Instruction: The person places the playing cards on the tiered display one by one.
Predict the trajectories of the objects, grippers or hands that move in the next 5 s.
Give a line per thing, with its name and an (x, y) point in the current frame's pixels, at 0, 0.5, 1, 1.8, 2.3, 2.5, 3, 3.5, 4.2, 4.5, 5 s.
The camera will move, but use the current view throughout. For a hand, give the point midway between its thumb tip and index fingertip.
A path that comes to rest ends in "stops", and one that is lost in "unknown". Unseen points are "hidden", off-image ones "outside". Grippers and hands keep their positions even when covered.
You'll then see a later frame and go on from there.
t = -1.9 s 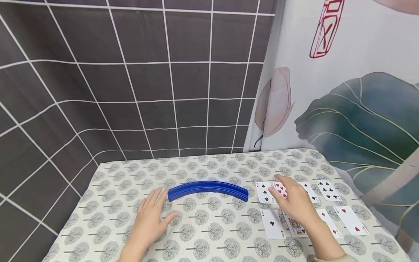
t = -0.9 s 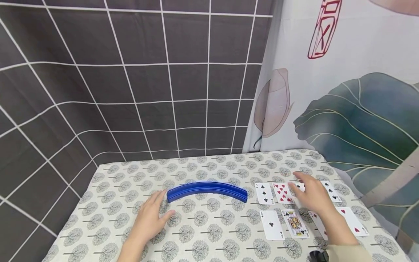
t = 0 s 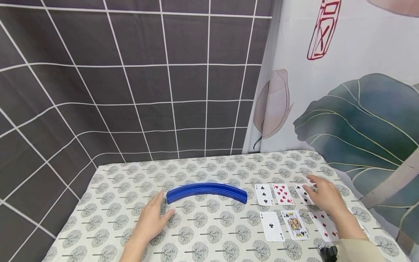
eight of clubs playing card: (328, 192) (328, 192) (328, 192) (326, 189) (326, 189) (327, 190) (328, 190) (330, 189) (325, 184) (320, 182) (311, 178)
right hand: (310, 182) (318, 184) (323, 186) (328, 189) unknown

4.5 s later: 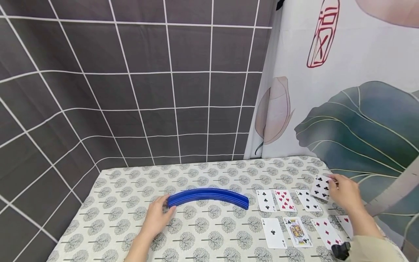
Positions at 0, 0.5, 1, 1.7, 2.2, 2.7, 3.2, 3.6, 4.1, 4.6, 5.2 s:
eight of clubs playing card: (321, 187) (313, 183) (298, 179) (276, 175) (263, 173) (254, 175) (247, 176) (241, 176) (235, 177) (226, 178) (219, 180)
right hand: (335, 178) (326, 176) (312, 173) (290, 169) (274, 168) (265, 168) (255, 170) (249, 170) (242, 170) (233, 171) (225, 173)

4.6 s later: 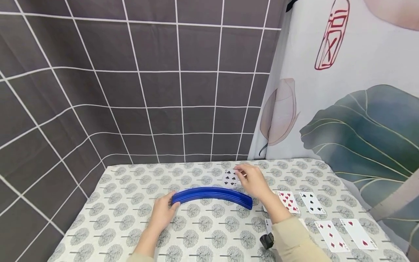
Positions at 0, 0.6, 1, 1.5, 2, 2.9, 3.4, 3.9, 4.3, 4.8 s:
eight of clubs playing card: (230, 178) (223, 179) (217, 181) (210, 184) (205, 186) (193, 187) (189, 185) (186, 185) (184, 184) (182, 186)
right hand: (238, 171) (230, 173) (223, 175) (217, 178) (211, 179) (199, 179) (195, 179) (190, 179) (189, 178) (187, 180)

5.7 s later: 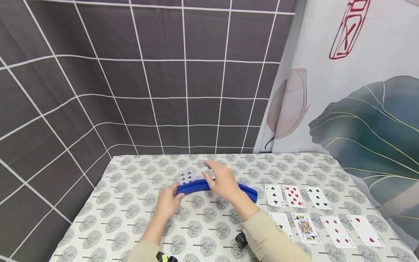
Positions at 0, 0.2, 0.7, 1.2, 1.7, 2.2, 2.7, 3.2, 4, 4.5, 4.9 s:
right hand: (205, 168) (214, 167) (235, 168) (247, 172) (253, 175) (264, 178) (269, 179) (275, 180) (285, 181) (293, 183) (299, 183)

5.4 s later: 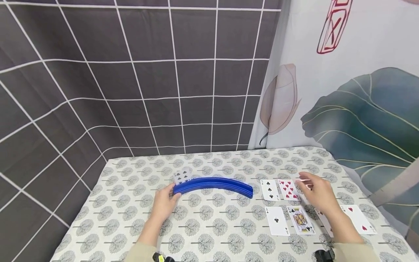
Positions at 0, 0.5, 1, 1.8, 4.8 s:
two of hearts playing card: (359, 219) (359, 219) hidden hidden (357, 209)
right hand: (302, 179) (311, 181) (320, 183) (333, 188) (371, 197)

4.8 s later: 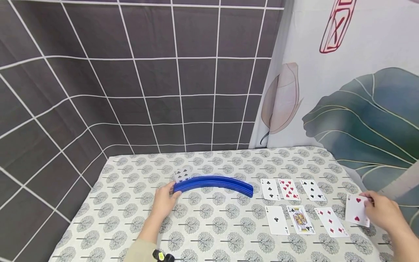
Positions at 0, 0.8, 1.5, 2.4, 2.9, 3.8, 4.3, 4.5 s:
two of hearts playing card: (357, 210) (341, 195) (322, 187) (301, 184) (290, 181) (276, 179) (271, 177) (268, 176)
right hand: (371, 198) (359, 187) (338, 182) (315, 178) (303, 175) (288, 173) (283, 170) (280, 170)

